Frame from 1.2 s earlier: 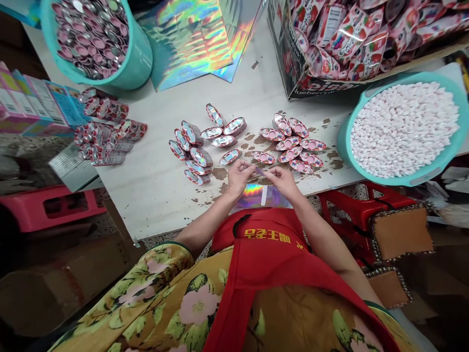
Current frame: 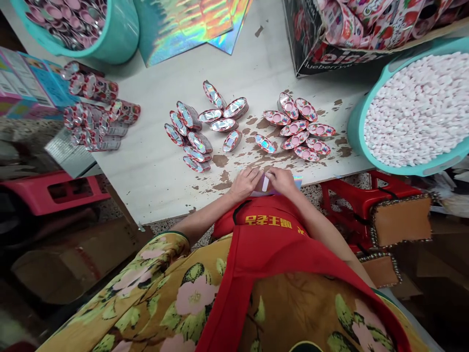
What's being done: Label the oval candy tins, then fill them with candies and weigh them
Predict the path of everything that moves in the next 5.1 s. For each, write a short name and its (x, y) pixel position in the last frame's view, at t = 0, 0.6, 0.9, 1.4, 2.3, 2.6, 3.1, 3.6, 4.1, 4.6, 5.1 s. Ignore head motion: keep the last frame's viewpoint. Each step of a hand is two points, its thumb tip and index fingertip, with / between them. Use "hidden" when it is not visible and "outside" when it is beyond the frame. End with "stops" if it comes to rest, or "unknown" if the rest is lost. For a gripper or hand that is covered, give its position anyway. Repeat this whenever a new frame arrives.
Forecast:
left hand: (259, 182)/(264, 178) (261, 153)/(253, 154) (266, 124)/(265, 125) (265, 116)/(262, 112) (253, 192)/(254, 192) (249, 158)/(242, 159) (277, 103)/(278, 104) (282, 91)/(284, 89) (249, 172)/(253, 171) (243, 171)/(237, 173) (282, 121)/(280, 123)
right hand: (266, 174)/(266, 176) (267, 161)/(267, 166) (280, 134)/(283, 141) (287, 122)/(295, 117) (262, 169)/(261, 172) (265, 155)/(259, 158) (293, 118)/(294, 124) (301, 114)/(304, 118) (254, 170)/(254, 172) (257, 160)/(253, 162) (294, 132)/(295, 139)

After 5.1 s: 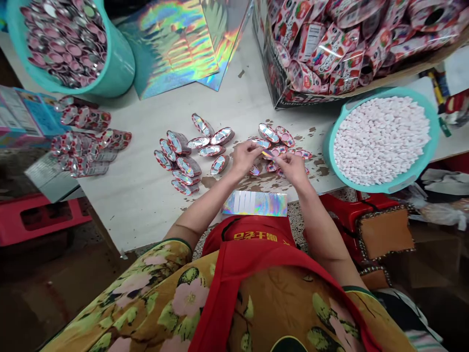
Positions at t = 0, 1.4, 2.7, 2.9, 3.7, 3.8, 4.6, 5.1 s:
oval candy tin: (288, 174) (288, 174) (288, 174) (288, 176) (274, 180) (264, 177) (234, 170) (234, 170)
left hand: (262, 148)/(260, 149) (230, 197)/(235, 191) (283, 177)/(281, 179) (281, 173)/(281, 175) (266, 169)/(263, 166) (255, 169)/(252, 164) (225, 192)/(229, 188) (221, 209)/(221, 210)
right hand: (273, 157)/(275, 163) (237, 190)/(237, 191) (292, 183)/(293, 186) (294, 178)/(294, 181) (280, 179)/(279, 180) (269, 177)/(267, 178) (232, 190)/(232, 192) (233, 186)/(235, 188)

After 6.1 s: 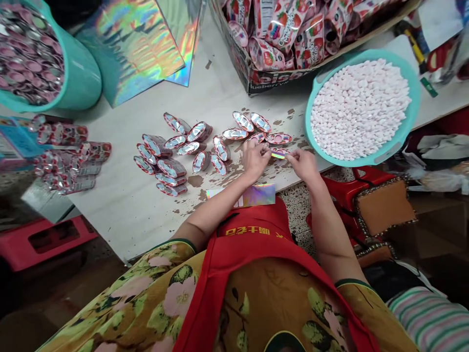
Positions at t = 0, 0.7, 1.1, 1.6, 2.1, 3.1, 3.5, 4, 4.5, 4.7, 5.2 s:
oval candy tin: (278, 154) (275, 164) (229, 171) stops
oval candy tin: (278, 139) (278, 139) (278, 139) (278, 139) (276, 148) (275, 156) stops
left hand: (267, 152)/(267, 154) (269, 152)/(265, 152) (243, 187)/(243, 183) (245, 188)/(247, 179) (253, 153)/(263, 140) (239, 196)/(237, 197) (236, 171)/(229, 173) (244, 146)/(242, 150) (246, 168)/(246, 169) (249, 189)/(252, 185) (250, 192)/(251, 183)
right hand: (286, 157)/(288, 159) (280, 164)/(275, 163) (245, 174)/(244, 172) (252, 179)/(251, 180) (273, 150)/(276, 142) (251, 180)/(250, 182) (244, 177)/(248, 180) (260, 157)/(261, 160) (254, 177)/(256, 177) (254, 185)/(256, 187) (255, 183)/(256, 185)

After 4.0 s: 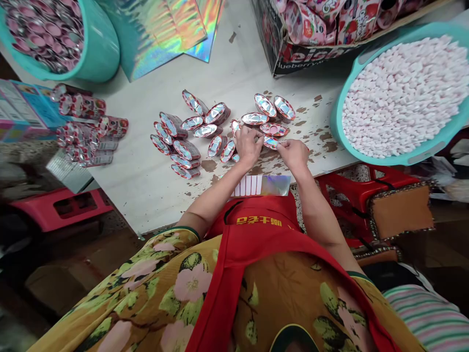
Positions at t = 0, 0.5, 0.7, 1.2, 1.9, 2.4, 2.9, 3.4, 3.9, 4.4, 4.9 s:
left hand: (264, 133)/(261, 137) (264, 157)/(264, 157) (264, 179)/(267, 175) (264, 182)/(266, 173) (260, 158)/(251, 159) (263, 127)/(263, 129) (263, 121)/(261, 124) (271, 179)/(271, 176) (272, 173)/(266, 173) (279, 155)/(267, 155) (282, 149)/(278, 152)
right hand: (279, 146)/(280, 149) (271, 167)/(272, 167) (269, 176)/(270, 178) (270, 173)/(270, 175) (272, 161)/(265, 162) (283, 134)/(285, 138) (287, 127)/(293, 129) (276, 175)/(276, 178) (281, 165)/(276, 167) (294, 161)/(279, 160) (293, 160)/(294, 164)

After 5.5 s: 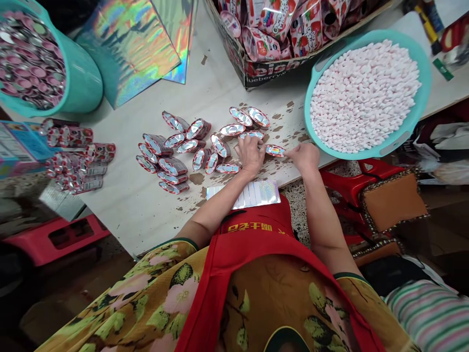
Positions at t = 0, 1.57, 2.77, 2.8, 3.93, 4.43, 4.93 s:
holographic sticker sheet with white backing: (245, 196) hidden (198, 39) stops
left hand: (266, 144)/(263, 147) (262, 162)/(247, 144) (220, 170)/(207, 160) (218, 171)/(204, 161) (183, 201)/(169, 191) (166, 188)/(164, 184) (151, 192)/(141, 190)

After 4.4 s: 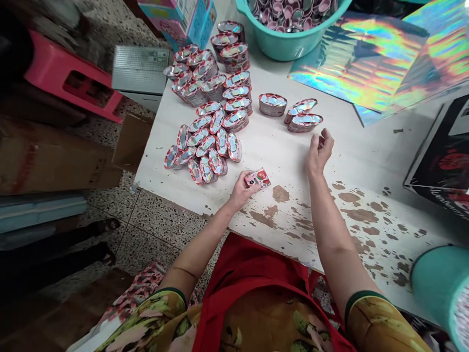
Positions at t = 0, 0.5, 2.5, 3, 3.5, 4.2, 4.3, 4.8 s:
holographic sticker sheet with white backing: outside outside hidden (395, 76) stops
teal basin of white candies: (454, 303) (454, 303) (454, 303) outside (455, 307) (431, 285) stops
left hand: (260, 186)/(253, 174) (241, 173)/(234, 161) unknown
right hand: (315, 136)/(323, 126) (322, 120)/(326, 111) (384, 319)/(369, 306) outside outside outside outside outside

